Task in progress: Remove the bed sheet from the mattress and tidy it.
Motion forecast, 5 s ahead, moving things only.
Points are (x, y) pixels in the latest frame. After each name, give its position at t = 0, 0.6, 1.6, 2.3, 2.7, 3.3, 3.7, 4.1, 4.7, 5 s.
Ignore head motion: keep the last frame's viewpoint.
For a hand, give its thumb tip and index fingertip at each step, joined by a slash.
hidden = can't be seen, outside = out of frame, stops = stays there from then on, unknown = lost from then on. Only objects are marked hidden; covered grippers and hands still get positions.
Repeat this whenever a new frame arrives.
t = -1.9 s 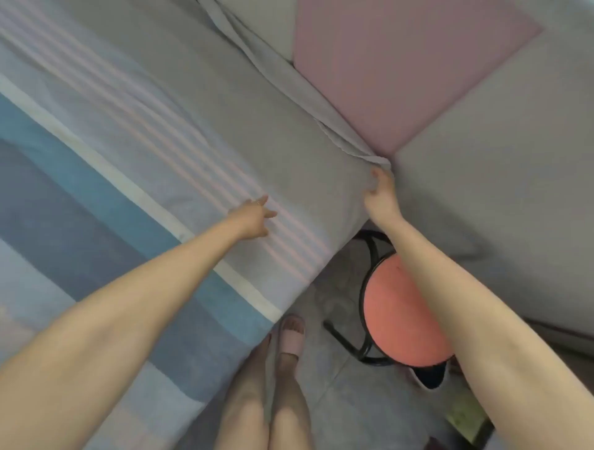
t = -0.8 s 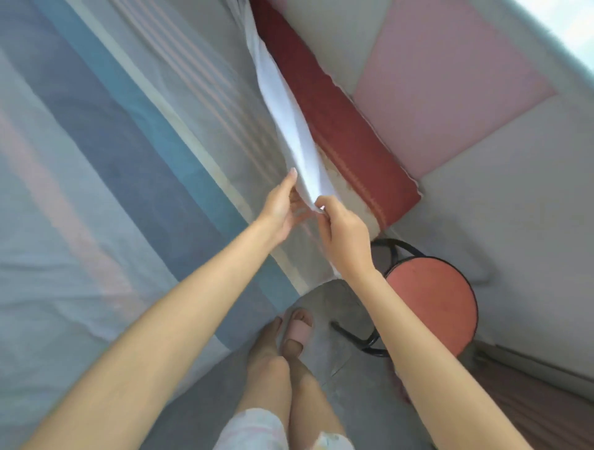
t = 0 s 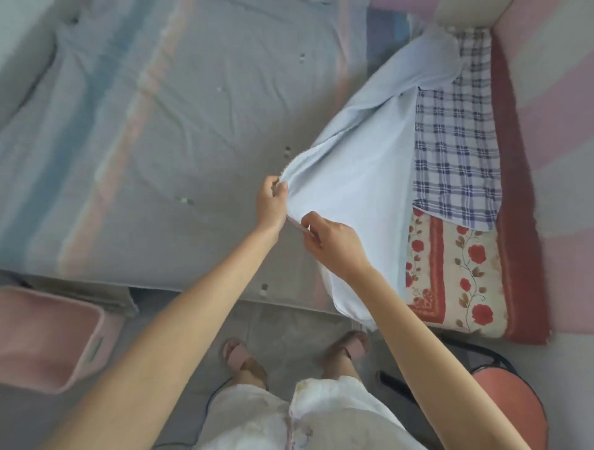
grey-blue striped bed sheet: (241, 158) (179, 141) (127, 119) (76, 146) (107, 192) (117, 198) (114, 197) (113, 194) (91, 185) (98, 195)
left hand: (283, 185)/(284, 186) (85, 173)/(101, 170) outside outside outside outside outside outside outside (18, 275)/(27, 277)
right hand: (309, 231)/(309, 227) (123, 173)/(114, 157) (4, 97)/(17, 103) outside outside outside outside outside outside (44, 284)/(30, 272)

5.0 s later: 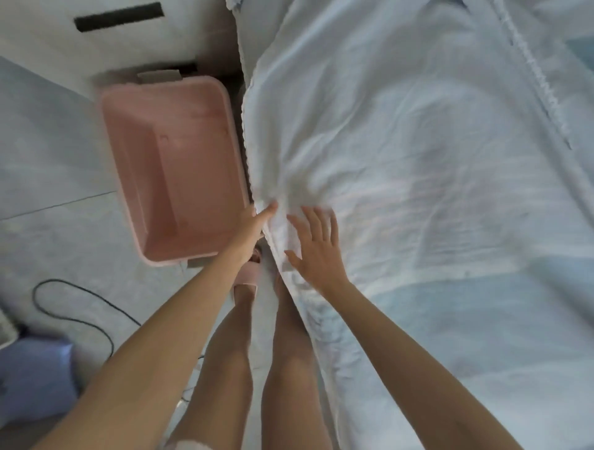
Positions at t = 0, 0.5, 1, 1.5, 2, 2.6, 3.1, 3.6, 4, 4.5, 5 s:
grey-blue striped bed sheet: (436, 204) (426, 266) (435, 365) (415, 404) (430, 429) (433, 441) outside outside outside outside outside
left hand: (283, 201)/(280, 200) (275, 275)/(275, 278) (314, 390)/(311, 387) (325, 437)/(325, 436) outside outside outside outside outside outside outside
right hand: (283, 248)/(293, 216) (331, 304)/(339, 283) outside outside outside outside outside outside outside outside outside

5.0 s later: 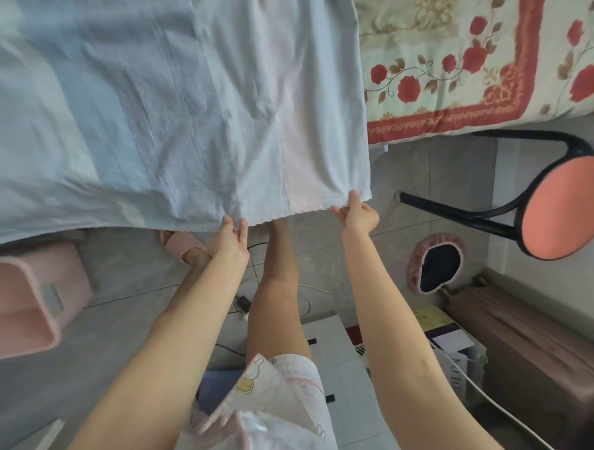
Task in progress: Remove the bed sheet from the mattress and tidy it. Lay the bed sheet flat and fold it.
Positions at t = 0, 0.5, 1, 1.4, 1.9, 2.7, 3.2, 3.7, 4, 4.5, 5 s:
grey-blue striped bed sheet: (186, 107) (174, 106) (149, 110) (113, 57) (149, 99) outside hidden hidden outside (113, 45) (55, 7)
left hand: (230, 212)/(232, 217) (230, 211)/(230, 216) (177, 178)/(192, 175) (177, 159)/(172, 148) (189, 173)/(198, 178) (70, 211)/(55, 224) unknown
right hand: (350, 193)/(352, 207) (346, 199)/(345, 209) (315, 167)/(300, 165) (352, 130)/(342, 128) (346, 184)/(342, 179) (348, 179)/(348, 184) unknown

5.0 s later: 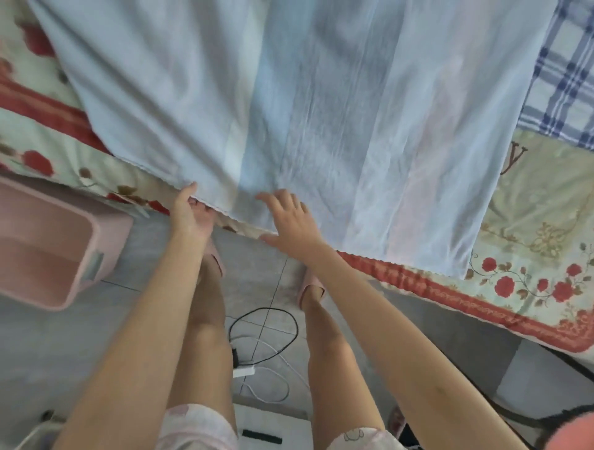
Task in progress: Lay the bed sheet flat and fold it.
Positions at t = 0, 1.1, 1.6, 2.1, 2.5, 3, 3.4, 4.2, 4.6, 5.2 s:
grey-blue striped bed sheet: (297, 111) outside outside outside outside outside outside outside outside outside
left hand: (200, 183)/(202, 178) (37, 33)/(22, 20) (157, 103)/(175, 93) (159, 121)/(186, 118) outside outside outside outside outside outside
right hand: (262, 231)/(261, 193) (172, 126)/(151, 93) (187, 29)/(163, 17) outside outside outside outside outside outside outside

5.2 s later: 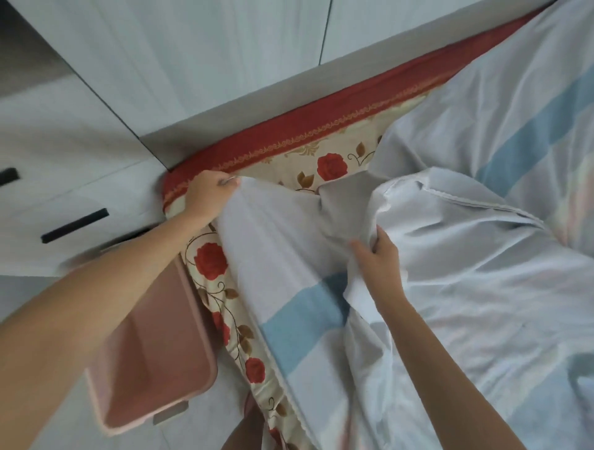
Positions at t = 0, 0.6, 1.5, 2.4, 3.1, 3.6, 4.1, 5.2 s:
grey-blue striped bed sheet: (445, 260) (396, 264) (346, 247) (394, 303) (400, 311) (388, 313) (375, 318) (376, 262)
left hand: (236, 179)/(219, 191) (211, 205)/(200, 224) (196, 199)/(193, 202) (280, 294)/(292, 294) (256, 281)/(255, 273) (270, 325)/(255, 310) (256, 338)/(237, 341) (251, 227)/(243, 229)
right hand: (355, 240)/(352, 234) (330, 187)/(321, 173) (285, 191)/(288, 162) (295, 307)/(293, 283) (318, 273)/(309, 236) (278, 249)/(274, 240) (270, 231)/(266, 228) (304, 164)/(301, 166)

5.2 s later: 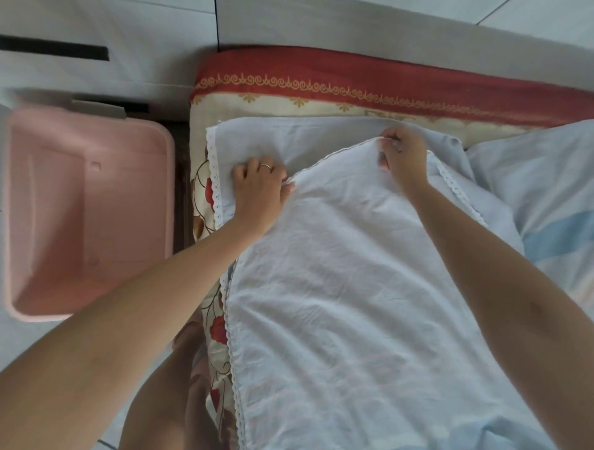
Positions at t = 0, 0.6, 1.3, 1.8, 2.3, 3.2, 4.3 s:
grey-blue striped bed sheet: (408, 288) (388, 271) (373, 275) (367, 278) (376, 278) (383, 268) (395, 259)
left hand: (291, 182)/(279, 178) (277, 164)/(268, 173) (256, 216)/(242, 223) (257, 238)/(235, 244) (235, 258)/(224, 264) (266, 180)/(259, 146) (320, 115)/(318, 116)
right hand: (386, 141)/(381, 142) (363, 113)/(360, 119) (316, 140)/(311, 137) (325, 148)/(319, 140) (322, 137)/(314, 140) (340, 167)/(332, 146) (424, 124)/(422, 120)

